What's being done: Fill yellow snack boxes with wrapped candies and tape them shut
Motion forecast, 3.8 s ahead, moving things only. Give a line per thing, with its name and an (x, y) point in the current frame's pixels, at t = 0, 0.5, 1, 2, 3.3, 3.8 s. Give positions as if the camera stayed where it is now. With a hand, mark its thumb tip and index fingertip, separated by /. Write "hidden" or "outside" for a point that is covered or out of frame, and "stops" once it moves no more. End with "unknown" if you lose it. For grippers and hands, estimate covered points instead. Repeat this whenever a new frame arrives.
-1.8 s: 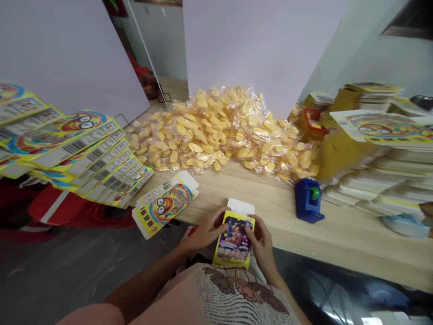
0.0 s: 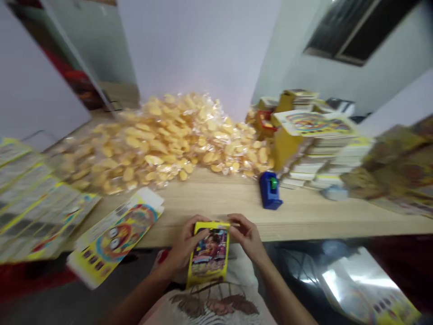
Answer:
yellow snack box: (209, 252) (209, 237) (209, 233) (203, 248) outside outside
yellow snack box: (120, 237) (120, 237) (120, 237) (120, 237) (120, 237) (134, 230)
left hand: (211, 229)/(209, 223) (214, 212)/(211, 206) (218, 210)/(216, 204) (217, 235)/(223, 225) (48, 197)/(51, 180) (148, 244)/(135, 208)
right hand: (236, 222)/(235, 218) (278, 192)/(277, 196) unknown

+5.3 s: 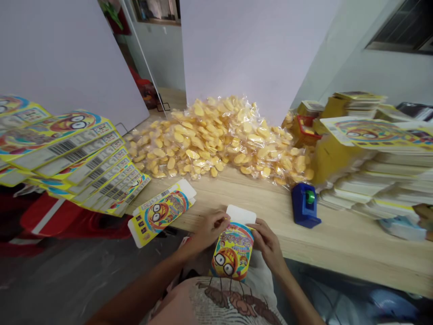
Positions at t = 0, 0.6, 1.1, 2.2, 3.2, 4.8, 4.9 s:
yellow snack box: (233, 247) (230, 250) (230, 248) (222, 226) (222, 238) (229, 221) (229, 221)
left hand: (229, 222)/(232, 221) (229, 224)/(230, 227) (229, 223)/(229, 224) (235, 202)/(234, 199) (248, 223)/(249, 222) (186, 158)/(185, 160) (187, 161)/(186, 163)
right hand: (253, 232)/(247, 226) (249, 230)/(247, 231) (248, 227)/(247, 230) (316, 220)/(313, 221) (245, 223)/(253, 227) (198, 145)/(194, 144) (204, 146)/(200, 144)

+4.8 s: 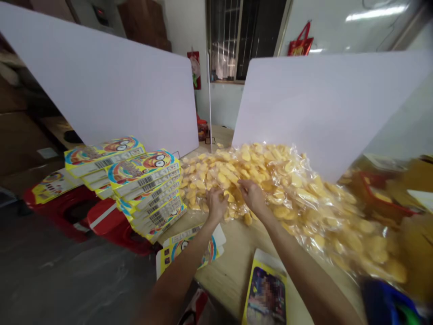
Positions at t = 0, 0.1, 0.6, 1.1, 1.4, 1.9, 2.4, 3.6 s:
yellow snack box: (266, 293) (266, 293) (266, 293) (266, 293) (266, 293) (266, 293) (266, 293) outside
wrapped yellow candy: hidden hidden (288, 245) (280, 248) (278, 254) (293, 253) (284, 247) (273, 282)
wrapped yellow candy: hidden hidden hidden hidden hidden hidden (301, 258) (283, 252)
left hand: (226, 195)/(225, 197) (227, 199)/(226, 201) (265, 236)/(262, 233) (282, 225)/(280, 229) (276, 219)/(275, 223) (271, 217)/(270, 234) unknown
right hand: (242, 187)/(238, 184) (249, 190)/(245, 187) (297, 239)/(297, 240) (287, 231)/(293, 230) (291, 236)/(307, 226) (307, 239)/(295, 236) (313, 244)/(305, 245) (278, 268)/(283, 278)

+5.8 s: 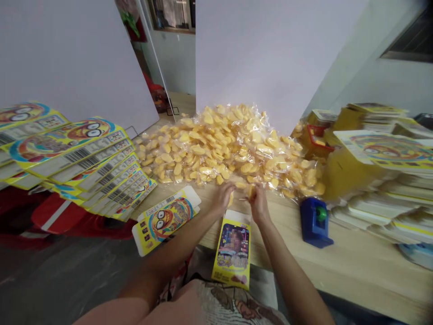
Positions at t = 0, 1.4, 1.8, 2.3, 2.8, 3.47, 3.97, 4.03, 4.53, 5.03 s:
yellow snack box: (233, 252) (233, 258) (232, 247) (230, 263) (228, 266) (227, 268) (243, 253) (243, 254) (245, 231) (239, 228)
right hand: (254, 186)/(250, 186) (235, 235)/(233, 222) (244, 232)/(252, 219) (246, 242)/(249, 235) (241, 244)/(240, 244) (242, 245)/(240, 251) (340, 238)/(338, 237) (335, 233)/(331, 235) (331, 220)/(329, 227) (330, 239)/(321, 241)

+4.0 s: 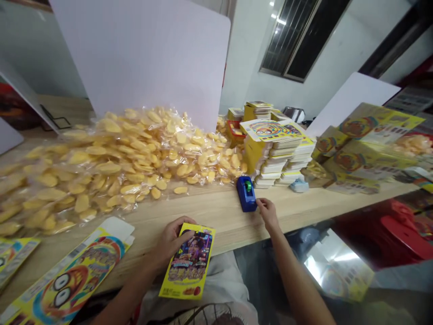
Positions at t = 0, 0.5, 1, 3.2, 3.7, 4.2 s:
yellow snack box: (189, 261) (189, 237) (184, 237) (135, 259) hidden hidden
left hand: (196, 232)/(195, 227) (192, 226)/(189, 220) (186, 228)/(185, 224) (136, 270)/(147, 235) unknown
right hand: (258, 199)/(257, 201) (253, 191)/(254, 197) (255, 205)/(253, 209) (176, 235)/(173, 224) unknown

